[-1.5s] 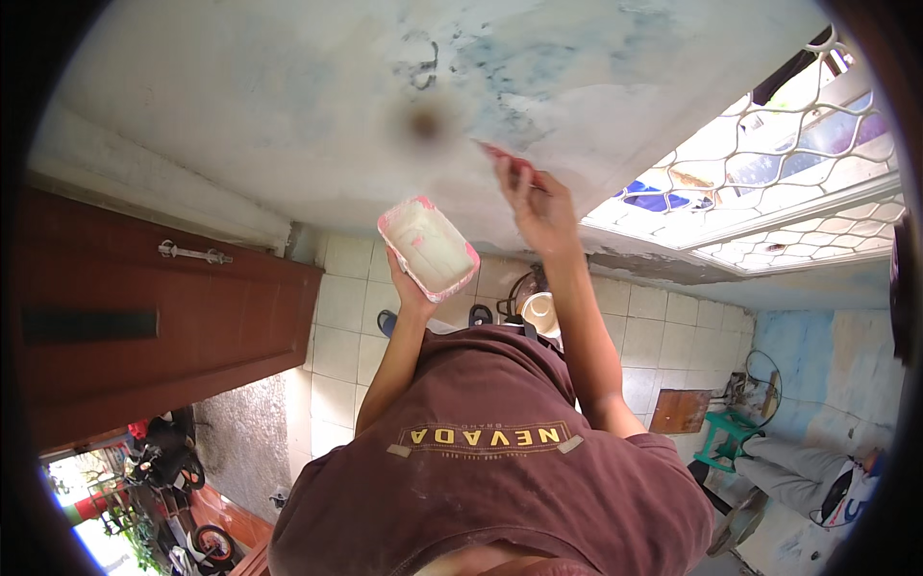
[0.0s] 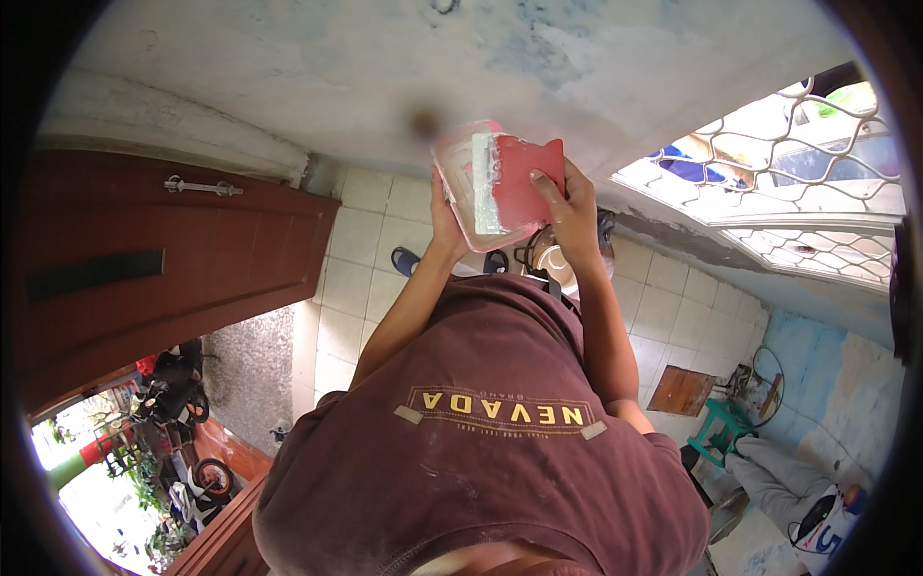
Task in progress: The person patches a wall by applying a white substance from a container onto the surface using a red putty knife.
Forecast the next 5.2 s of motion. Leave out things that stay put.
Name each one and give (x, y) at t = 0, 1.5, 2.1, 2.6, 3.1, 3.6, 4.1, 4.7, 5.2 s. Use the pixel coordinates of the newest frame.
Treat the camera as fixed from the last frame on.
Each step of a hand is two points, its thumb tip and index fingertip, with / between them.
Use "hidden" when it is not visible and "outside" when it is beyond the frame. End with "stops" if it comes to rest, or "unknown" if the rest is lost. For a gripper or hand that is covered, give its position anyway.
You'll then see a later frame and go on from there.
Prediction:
pink rectangular putty container: (473, 184) (379, 165) (353, 167) (348, 163) (350, 164) (344, 162) (363, 153) (369, 157) (354, 162)
red putty knife: (519, 181) (448, 57) outside outside (585, 27) (576, 48) (398, 15) outside (645, 130)
left hand: (431, 165)/(489, 152) (344, 149)/(382, 138) (322, 152)/(357, 142) (317, 148)/(348, 138) (317, 149)/(349, 139) (317, 142)/(351, 132) (338, 135)/(372, 129) (340, 140)/(373, 132) (321, 147)/(353, 137)
right hand: (534, 175)/(532, 160) (446, 82)/(431, 48) (410, 22)/outside (469, 27)/outside (548, 38)/(591, 14) (558, 67)/(588, 36) (412, 38)/outside outside (613, 115)/(644, 111)

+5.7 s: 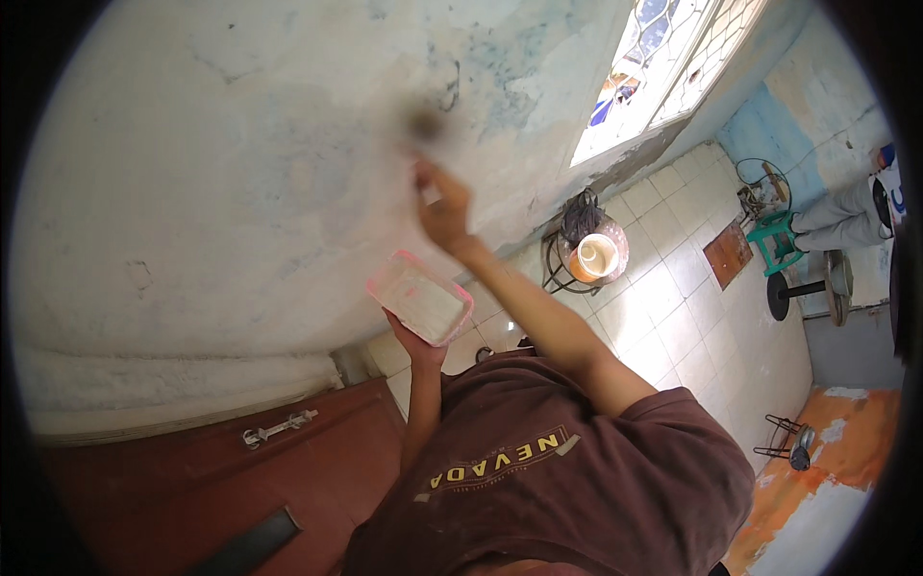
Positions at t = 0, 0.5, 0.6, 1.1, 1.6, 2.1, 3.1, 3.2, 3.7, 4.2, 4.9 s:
pink rectangular putty container: (420, 298) (411, 300) (413, 301) (414, 304) (422, 301) (419, 301) (424, 308) (429, 306) (440, 309) (451, 291) (536, 254)
red putty knife: (418, 167) (427, 159) (377, 171) (495, 101) (431, 276) (428, 310) (417, 291) (426, 272) (424, 300) (441, 298) (545, 248)
left hand: (385, 304)/(402, 280) (381, 303)/(401, 279) (383, 303)/(402, 279) (381, 309)/(398, 284) (375, 310)/(403, 276) (380, 316)/(409, 276) (384, 321)/(409, 279) (385, 319)/(410, 277) (396, 314)/(422, 278) (412, 303)/(437, 269) (501, 256)/(522, 234)
right hand: (425, 173)/(419, 143) (421, 161)/(422, 125) (397, 187)/(387, 152) (476, 112)/(493, 83) (428, 261)/(430, 254) (425, 296)/(437, 295) (422, 288)/(434, 287) (431, 284)/(443, 282) (423, 298)/(433, 295) (447, 296)/(460, 292) (569, 215)/(566, 201)

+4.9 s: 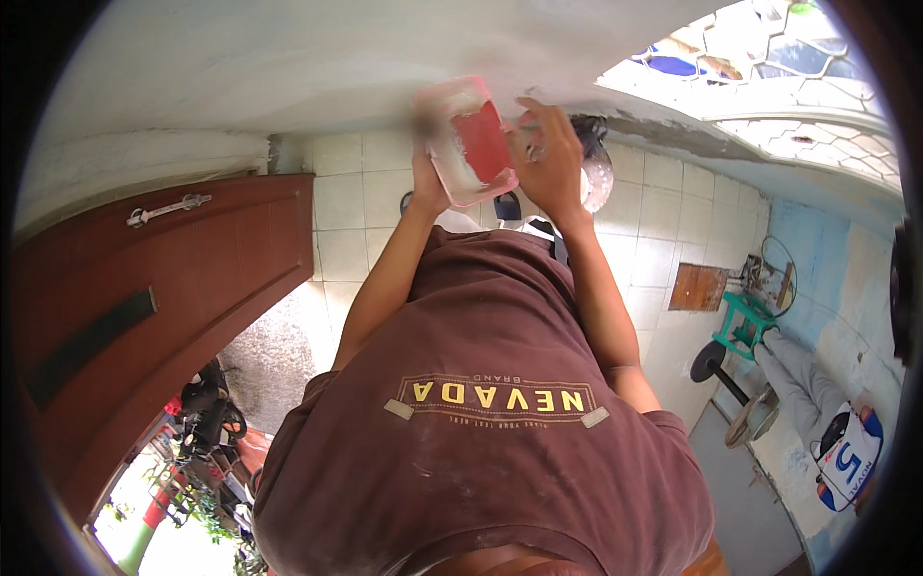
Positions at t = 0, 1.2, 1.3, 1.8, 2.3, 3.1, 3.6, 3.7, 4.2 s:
pink rectangular putty container: (464, 141) (499, 198) (501, 198) (497, 203) (500, 196) (531, 173) (542, 168) (551, 169) (527, 163)
red putty knife: (480, 141) (514, 198) (515, 198) (510, 202) (514, 195) (543, 166) (554, 162) (562, 162) (542, 162)
small clear plastic cup: hidden (558, 186) (559, 187) (561, 189) (568, 181) (581, 199) (577, 201) (577, 206) (604, 187)
left hand: (421, 122)/(465, 112) (473, 184)/(496, 180) (475, 184)/(499, 181) (466, 190)/(491, 186) (465, 182)/(493, 179) (488, 156)/(526, 147) (495, 149)/(538, 141) (503, 148)/(546, 141) (484, 150)/(521, 137)
right hand: (512, 125)/(523, 106) (556, 191)/(560, 191) (557, 192)/(562, 191) (561, 184)/(568, 184) (569, 184)/(574, 181) (580, 220)/(585, 198) (576, 221)/(583, 201) (575, 218)/(582, 198) (604, 204)/(621, 193)

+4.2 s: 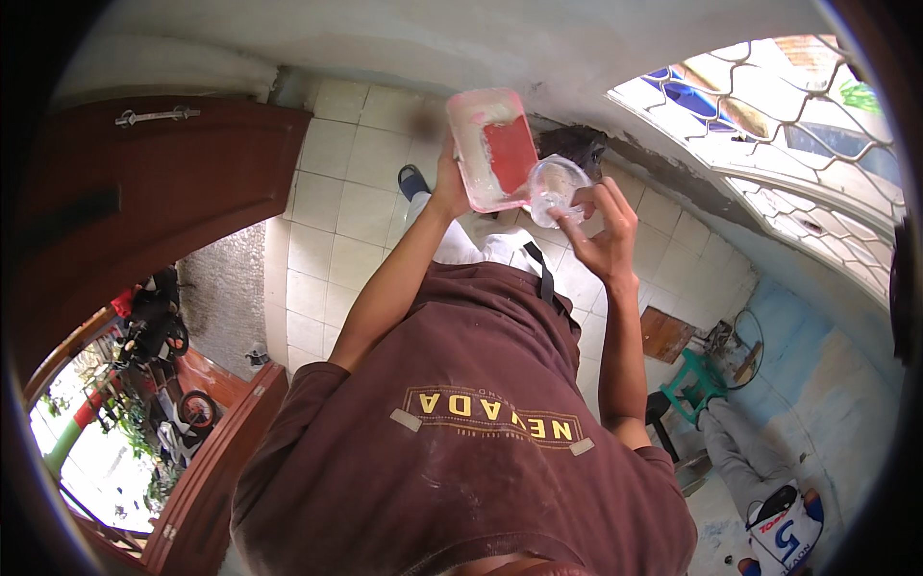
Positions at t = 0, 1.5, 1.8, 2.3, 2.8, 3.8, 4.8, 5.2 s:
pink rectangular putty container: (493, 150) (473, 110) (423, 99) (387, 73) (346, 64) (313, 91) (315, 94) (306, 95)
red putty knife: (509, 153) (502, 99) (429, 83) (377, 70) (348, 39) (293, 92) (286, 90) (284, 96)
small clear plastic cup: (557, 192) hidden (527, 186) stops
left hand: (450, 125)/(496, 123) (416, 91)/(481, 71) (366, 84)/(425, 58) (329, 57)/(398, 37) (297, 51)/(367, 31) (275, 79)/(330, 58) (268, 83)/(326, 60) (264, 87)/(323, 63)
right hand: (554, 210)/(577, 203) (497, 112)/(511, 93) (428, 82)/(440, 65) (376, 72)/(394, 59) (339, 51)/(356, 40) (290, 91)/(307, 83) (282, 97)/(299, 87) (284, 96)/(300, 86)

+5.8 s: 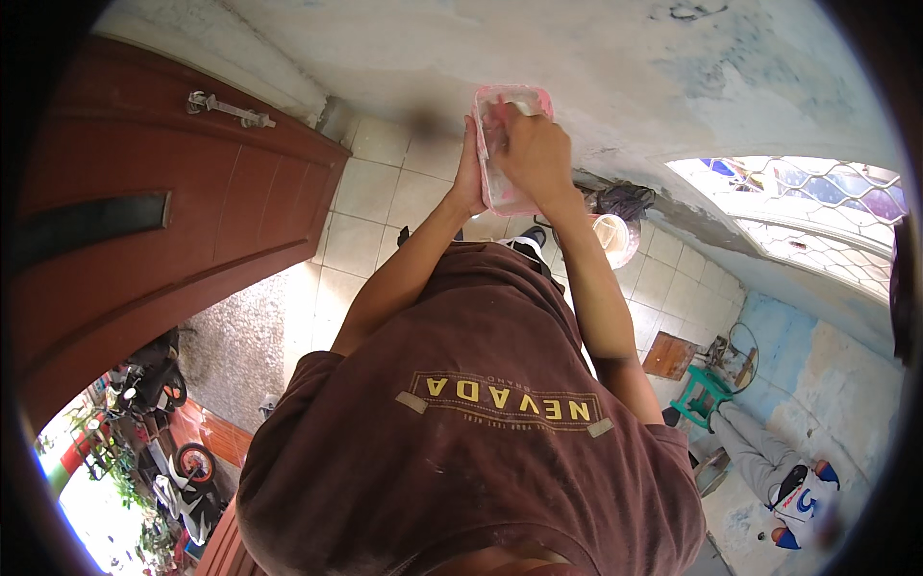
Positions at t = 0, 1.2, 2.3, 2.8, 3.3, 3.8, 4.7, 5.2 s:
pink rectangular putty container: (512, 148) (503, 147) (511, 153) (496, 144) stops
red putty knife: (500, 125) (519, 142) (521, 126) (493, 137) (509, 114) (483, 128) (518, 115) (488, 132)
right hand: (499, 132)/(510, 126) (512, 146)/(523, 138) (515, 131)/(526, 131) (497, 136)/(506, 133) (500, 122)/(513, 124) (485, 132)/(495, 131) (514, 123)/(526, 118) (496, 130)/(507, 127)

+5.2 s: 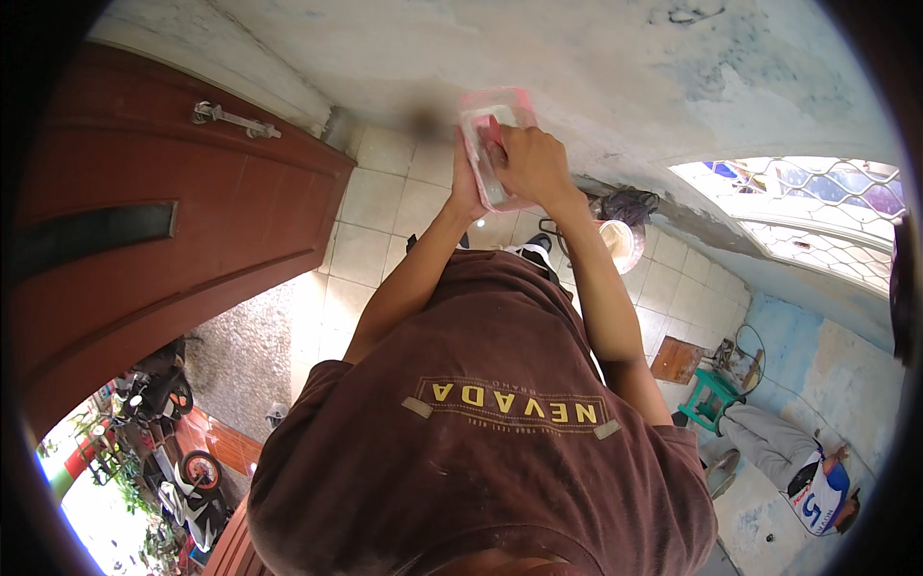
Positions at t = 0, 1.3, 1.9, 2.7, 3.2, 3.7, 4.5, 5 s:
red putty knife: (492, 140) (502, 114) (507, 122) (512, 121) (494, 125) (494, 139) (499, 133) (499, 119)

